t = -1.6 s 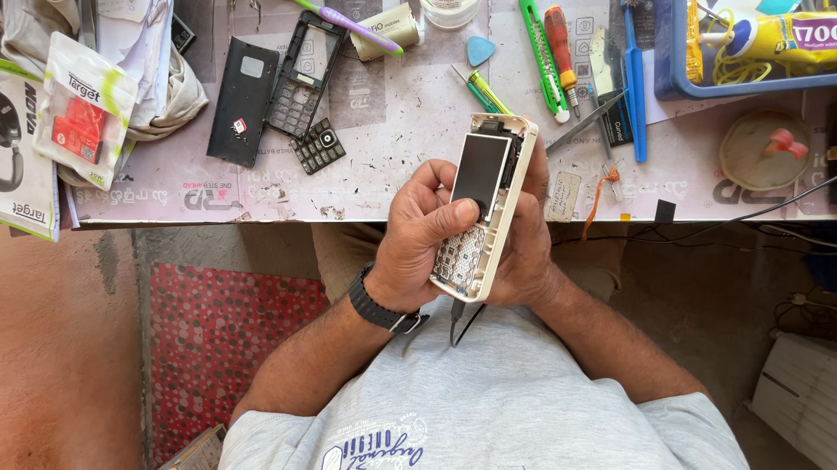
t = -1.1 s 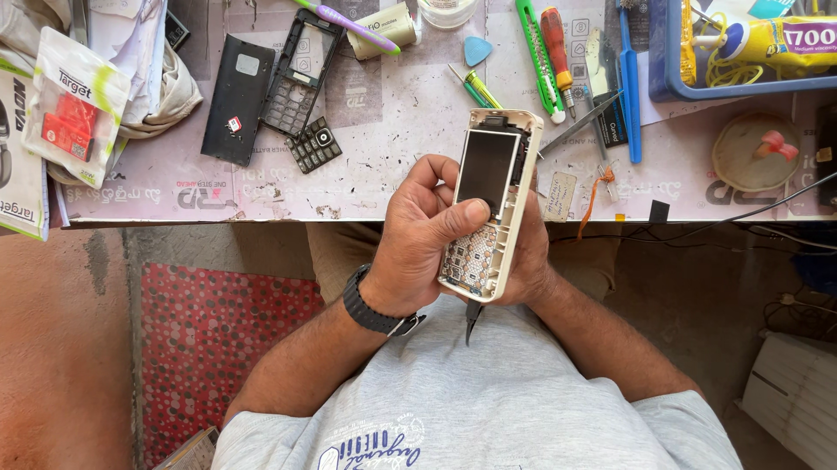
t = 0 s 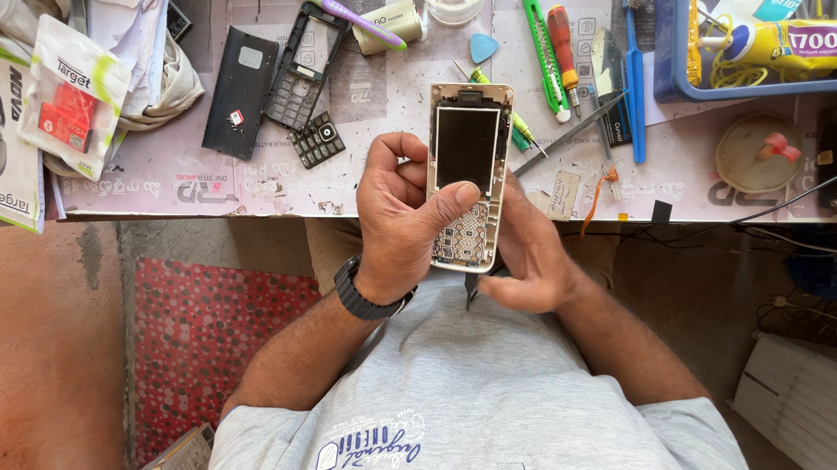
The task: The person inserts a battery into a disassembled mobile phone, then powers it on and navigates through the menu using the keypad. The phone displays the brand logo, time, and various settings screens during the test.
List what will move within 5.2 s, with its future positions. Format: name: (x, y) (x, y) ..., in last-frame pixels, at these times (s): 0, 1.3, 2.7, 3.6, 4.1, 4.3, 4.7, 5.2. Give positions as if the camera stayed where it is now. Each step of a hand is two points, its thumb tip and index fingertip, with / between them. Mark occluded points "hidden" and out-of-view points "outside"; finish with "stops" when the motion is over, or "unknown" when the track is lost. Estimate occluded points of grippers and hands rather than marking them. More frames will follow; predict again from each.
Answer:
disassembled white keypad phone: (468, 178) (475, 153) (478, 135) (466, 131) stops
left hand: (466, 188)/(429, 150) (482, 170)/(432, 130) (454, 174)/(480, 108) (475, 154)/(478, 103) (469, 148)/(476, 101) (468, 149)/(475, 100) (464, 148)/(473, 105) (434, 142)/(466, 92)
right hand: (476, 280)/(470, 166) (488, 193)/(473, 164) (500, 177)/(481, 132) (486, 162)/(472, 140) (481, 159)/(471, 142) (481, 159)/(469, 141) (480, 166)/(466, 143) (483, 165)/(477, 147)

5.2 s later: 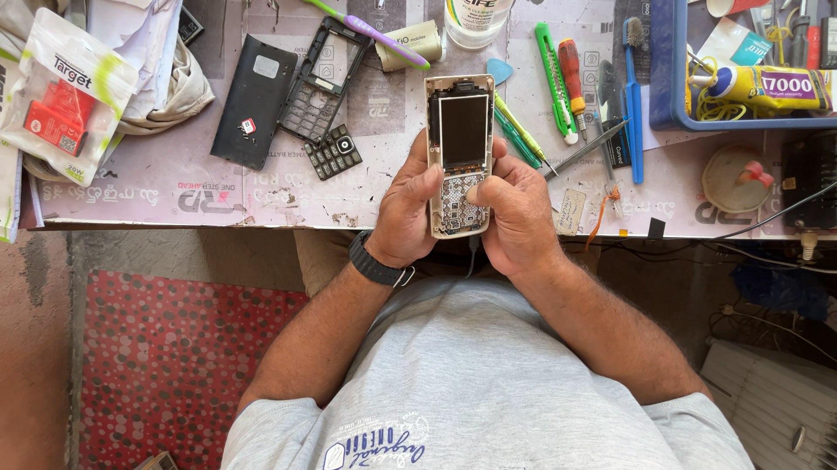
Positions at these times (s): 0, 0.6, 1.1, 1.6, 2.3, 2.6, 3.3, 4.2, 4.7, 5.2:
left hand: (433, 168)/(463, 122) (427, 154)/(471, 123) (431, 157)/(476, 132) (433, 157)/(480, 129) (452, 201)/(475, 124) (465, 200)/(476, 123) (459, 200)/(473, 128) (460, 209)/(478, 131) (454, 211)/(482, 136) (463, 201)/(483, 145)

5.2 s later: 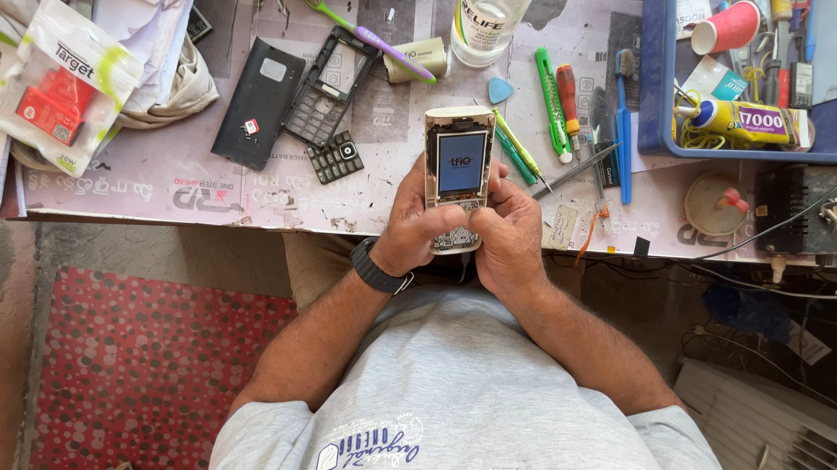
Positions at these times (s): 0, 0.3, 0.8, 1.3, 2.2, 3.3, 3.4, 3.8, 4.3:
disassembled white keypad phone: (458, 179) (460, 178) (462, 178) (461, 179) (459, 179) (458, 179) (458, 179) (456, 173) (446, 164)
left hand: (456, 213)/(475, 161) (397, 197)/(476, 147) (396, 191)/(476, 145) (394, 186)/(477, 149) (392, 183)/(475, 146) (393, 185)/(474, 146) (393, 184)/(473, 145) (444, 203)/(472, 142) (445, 203)/(463, 140)
right hand: (471, 215)/(464, 187) (473, 221)/(466, 186) (475, 218)/(464, 181) (471, 218)/(466, 187) (470, 219)/(463, 188) (471, 218)/(464, 187) (471, 218)/(464, 187) (470, 208)/(459, 177) (463, 202)/(452, 163)

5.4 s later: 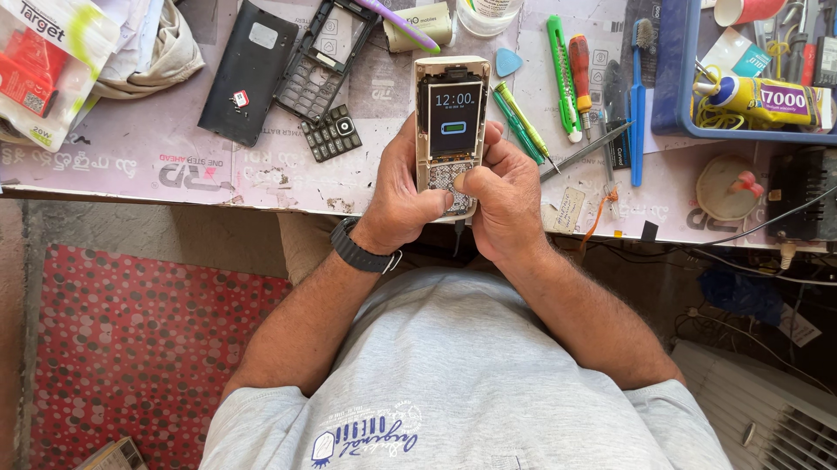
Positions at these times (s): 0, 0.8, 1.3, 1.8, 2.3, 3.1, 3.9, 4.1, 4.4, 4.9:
left hand: (446, 196)/(466, 112) (464, 180)/(466, 115) (469, 183)/(466, 113) (459, 190)/(459, 113) stops
right hand: (465, 181)/(454, 140) (463, 176)/(453, 141) (464, 178)/(455, 149) (476, 181)/(457, 155) stops

